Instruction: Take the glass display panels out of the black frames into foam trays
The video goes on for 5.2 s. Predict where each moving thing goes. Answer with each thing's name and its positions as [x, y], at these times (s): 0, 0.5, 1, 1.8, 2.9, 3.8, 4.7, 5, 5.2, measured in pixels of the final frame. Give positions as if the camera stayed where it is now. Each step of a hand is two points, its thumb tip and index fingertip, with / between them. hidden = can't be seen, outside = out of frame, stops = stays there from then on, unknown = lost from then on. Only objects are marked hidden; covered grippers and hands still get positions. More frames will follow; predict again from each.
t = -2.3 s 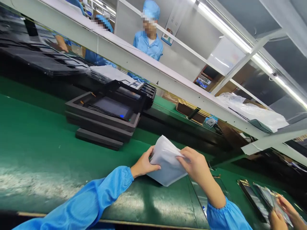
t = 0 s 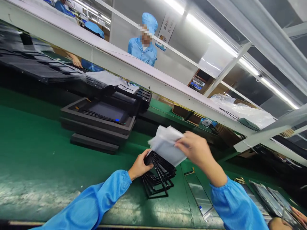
bunch of white protective sheets: [167, 144] [169, 141] [168, 145] [176, 140] [234, 165] [213, 170] [123, 151] [81, 142] [48, 135]
stack of black frames: [158, 174] [159, 177] [157, 176] [161, 175] [163, 145] [146, 176] [151, 173] [151, 175] [148, 173]
left hand: [154, 166]/[156, 154] [155, 164]/[155, 152] [154, 162]/[156, 159] [158, 162]/[159, 154] [161, 156]/[162, 153] [148, 176]/[147, 173] unknown
right hand: [174, 144]/[175, 148] [176, 140]/[175, 146] [178, 147]/[176, 149] [194, 144]/[190, 146] [257, 188]/[255, 190] [237, 188]/[240, 191] [128, 181]/[132, 167] [157, 168]/[159, 163] [159, 169]/[159, 163]

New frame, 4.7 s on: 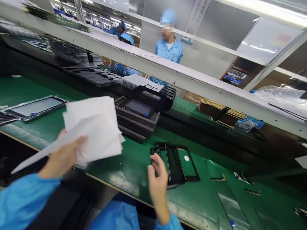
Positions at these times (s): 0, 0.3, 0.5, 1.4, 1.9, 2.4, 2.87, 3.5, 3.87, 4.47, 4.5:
bunch of white protective sheets: [164, 143] [132, 130] [110, 120] stops
stack of black frames: [174, 164] [173, 167] [170, 165] [167, 165] [167, 160] [169, 154] [168, 158] [169, 164] [171, 158] [178, 161] [178, 161]
right hand: [153, 165]/[157, 155] [180, 162]/[181, 158] [181, 163]/[182, 158] [187, 188]/[186, 177] [195, 185]/[191, 183] [168, 174]/[165, 169] [181, 162]/[184, 155] [174, 170]/[181, 155] [177, 161]/[181, 152] unknown

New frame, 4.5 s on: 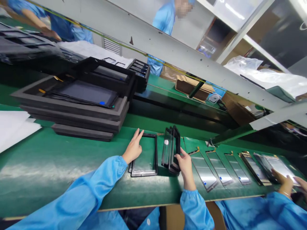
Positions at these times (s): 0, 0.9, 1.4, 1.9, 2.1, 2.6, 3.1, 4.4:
stack of black frames: [154, 153] [166, 154] [166, 159] [169, 154] stops
black rectangular frame: hidden [165, 149] [165, 154] [148, 174] [145, 178] [154, 195] [155, 196] [159, 200]
glass display panel: [204, 171] [204, 171] [204, 171] [201, 174] [201, 192] [167, 206] [159, 209] [160, 201]
left hand: [139, 146]/[143, 131] [152, 134]/[153, 133] [155, 137]/[155, 137] [141, 154]/[140, 148] [136, 160]/[138, 148] [144, 171]/[148, 157] [142, 173]/[146, 160] [144, 177]/[146, 162]

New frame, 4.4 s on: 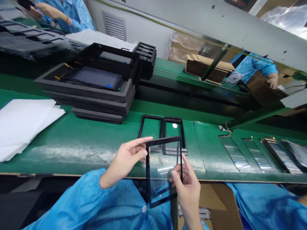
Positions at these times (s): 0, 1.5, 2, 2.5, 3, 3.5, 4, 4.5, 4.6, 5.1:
black rectangular frame: [164, 171] [164, 169] [163, 180] [161, 180] [160, 180] [160, 168] [158, 169] [152, 175] stops
glass display panel: [166, 172] [164, 168] [165, 180] [164, 180] [163, 181] [163, 168] [162, 168] [153, 174] [153, 174] [150, 175]
left hand: [150, 150]/[152, 138] [151, 147]/[152, 135] [151, 158]/[154, 148] [149, 156]/[151, 147] [156, 167]/[166, 147] [148, 152]/[143, 143] [144, 152]/[140, 143] [156, 159]/[159, 158] [155, 160]/[159, 158] [150, 158]/[151, 159]
right hand: [174, 169]/[182, 155] [172, 169]/[179, 154] [186, 150]/[179, 152] [182, 153]/[178, 152] [173, 160]/[167, 156] [194, 155]/[184, 159] [194, 158]/[185, 155] [180, 164]/[175, 160] stops

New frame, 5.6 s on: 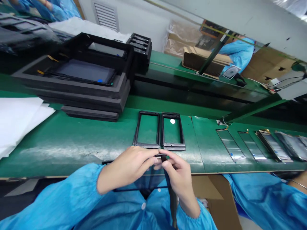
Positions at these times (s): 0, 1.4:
black rectangular frame: [137, 174] [159, 162]
glass display panel: [137, 174] [159, 162]
left hand: [156, 160]/[165, 159] [143, 147]/[141, 140]

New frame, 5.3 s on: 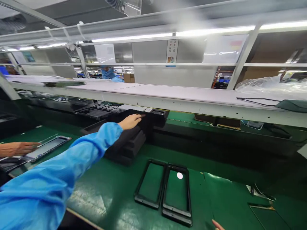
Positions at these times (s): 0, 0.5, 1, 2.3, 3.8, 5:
black rectangular frame: [177, 190] [177, 190] [177, 190] [153, 210] outside outside
glass display panel: [271, 218] [271, 218] [271, 218] outside [147, 202] [143, 210]

